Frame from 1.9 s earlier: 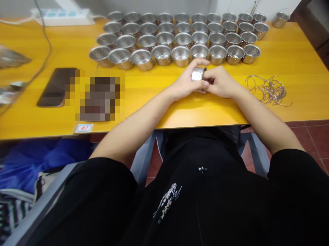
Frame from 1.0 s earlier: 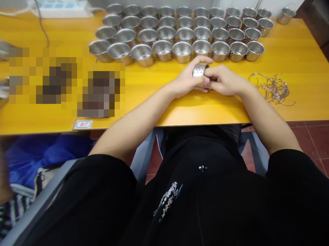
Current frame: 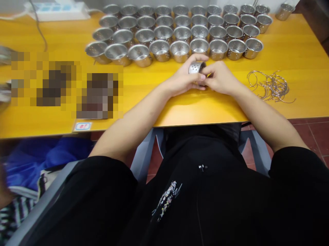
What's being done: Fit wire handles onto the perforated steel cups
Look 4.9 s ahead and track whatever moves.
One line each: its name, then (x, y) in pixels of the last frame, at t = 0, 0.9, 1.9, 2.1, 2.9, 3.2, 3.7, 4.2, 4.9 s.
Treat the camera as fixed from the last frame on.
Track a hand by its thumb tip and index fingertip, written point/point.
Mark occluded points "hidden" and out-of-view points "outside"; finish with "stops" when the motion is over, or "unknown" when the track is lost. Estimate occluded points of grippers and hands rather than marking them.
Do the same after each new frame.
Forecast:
left hand: (204, 81)/(206, 60) (205, 81)/(205, 53) (218, 83)/(203, 63) (217, 82)/(204, 64) (214, 84)/(204, 66) (213, 87)/(204, 66) (211, 61)/(204, 58) (195, 34)/(204, 62) (191, 34)/(202, 63)
right hand: (193, 82)/(204, 84) (193, 88)/(201, 86) (202, 66)/(219, 81) (202, 65)/(220, 80) (199, 66)/(218, 82) (198, 68)/(217, 82) (196, 58)/(209, 63) (197, 65)/(207, 58) (195, 68)/(208, 60)

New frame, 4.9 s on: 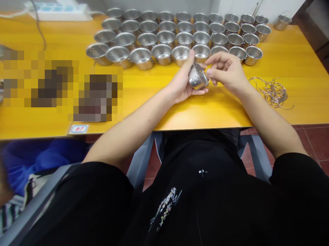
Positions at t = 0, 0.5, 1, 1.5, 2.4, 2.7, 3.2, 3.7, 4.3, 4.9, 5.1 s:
perforated steel cup: (198, 77) (199, 76) (197, 75) (196, 75) (199, 72) (198, 70) (198, 72) (198, 73) (201, 76) (201, 74) (202, 72)
curved wire handle: (205, 67) (206, 65) (205, 71) (204, 75) (208, 69) (207, 67) hidden hidden hidden hidden hidden
left hand: (194, 41)/(204, 69) (206, 52)/(205, 66) (211, 61)/(202, 66) (213, 69)/(200, 67) (212, 84)/(205, 62) (212, 80)/(203, 60) (215, 83)/(205, 61) (215, 87)/(207, 64) (218, 89)/(210, 68) (218, 84)/(210, 66) (219, 79)/(209, 66)
right hand: (197, 73)/(210, 66) (202, 69)/(210, 64) (196, 70)/(208, 73) (196, 70)/(206, 77) (200, 67)/(209, 68) (198, 68)/(210, 67) (194, 84)/(204, 80) (194, 86)/(206, 81) (193, 92)/(209, 84) (200, 83)/(209, 79) (199, 82)/(210, 77)

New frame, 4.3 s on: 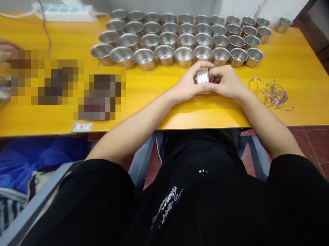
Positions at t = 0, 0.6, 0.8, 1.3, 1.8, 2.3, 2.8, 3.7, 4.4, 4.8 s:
perforated steel cup: (203, 77) (202, 75) (203, 73) (200, 71) (199, 70) (208, 79) (208, 83) stops
curved wire handle: hidden hidden hidden (209, 69) (208, 68) (208, 70) (206, 75) (207, 76) (208, 73) (208, 73)
left hand: (219, 89)/(211, 68) (220, 84)/(212, 67) (220, 79)/(210, 67) (215, 76)/(205, 64) (211, 75)/(204, 63) (210, 79)/(205, 67) (205, 80)/(202, 75) (206, 80)/(203, 76) (209, 75)/(200, 76) (208, 75)/(202, 77)
right hand: (194, 92)/(210, 85) (201, 84)/(210, 79) (200, 83)/(211, 77) (202, 76)/(211, 73) (199, 69)/(208, 70) (199, 74)/(207, 72) (202, 80)/(207, 74) (205, 83)/(212, 78) (203, 76)/(212, 71) (205, 79)/(211, 74)

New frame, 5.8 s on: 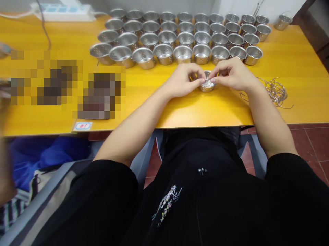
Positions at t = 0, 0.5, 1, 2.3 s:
curved wire handle: (207, 79) (206, 73) (207, 83) (203, 82)
left hand: (209, 82)/(203, 80) (206, 76)/(202, 74) (206, 86)/(203, 83) (208, 94)/(204, 78)
right hand: (207, 85)/(211, 78) (203, 79)/(208, 74) (204, 90)/(210, 82) (196, 89)/(210, 86)

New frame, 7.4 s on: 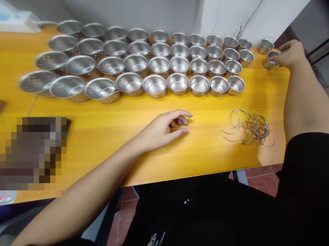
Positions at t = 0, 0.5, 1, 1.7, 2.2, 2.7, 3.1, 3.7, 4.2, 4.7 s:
perforated steel cup: (246, 58) (246, 58) (246, 58) (246, 58) (246, 58) (246, 58) (246, 58) (258, 71) (237, 90) (194, 131)
left hand: (189, 130)/(191, 119) (189, 129)/(190, 122) (188, 129)/(190, 121) (190, 128)/(194, 119) (190, 131)/(196, 122) (190, 131)/(194, 124) (189, 133)/(193, 127) (191, 133)/(195, 127) (195, 138)/(197, 101) (195, 150)/(203, 106)

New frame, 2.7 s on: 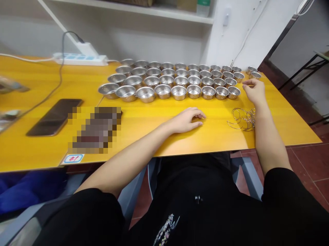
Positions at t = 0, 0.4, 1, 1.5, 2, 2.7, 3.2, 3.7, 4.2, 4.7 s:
perforated steel cup: (239, 77) (239, 77) (248, 84) (233, 92) (205, 122) (205, 122) (206, 122) (206, 122) (205, 121) (201, 119)
curved wire handle: hidden hidden hidden hidden hidden (236, 113) (234, 112) (230, 110) (225, 108) (218, 111)
left hand: (201, 123)/(204, 120) (201, 124)/(204, 121) (202, 125)/(205, 122) (206, 126)/(205, 102) (207, 136)/(210, 104) (206, 134)/(209, 106) (207, 135)/(211, 106) (206, 135)/(211, 106) (206, 135)/(208, 109) (204, 131)/(210, 109)
right hand: (243, 85)/(241, 83) (239, 83)/(238, 78) (251, 82)/(258, 74) (233, 92)/(227, 90) (210, 119)/(204, 116) (241, 112)/(243, 106) (239, 117)/(236, 108) unknown

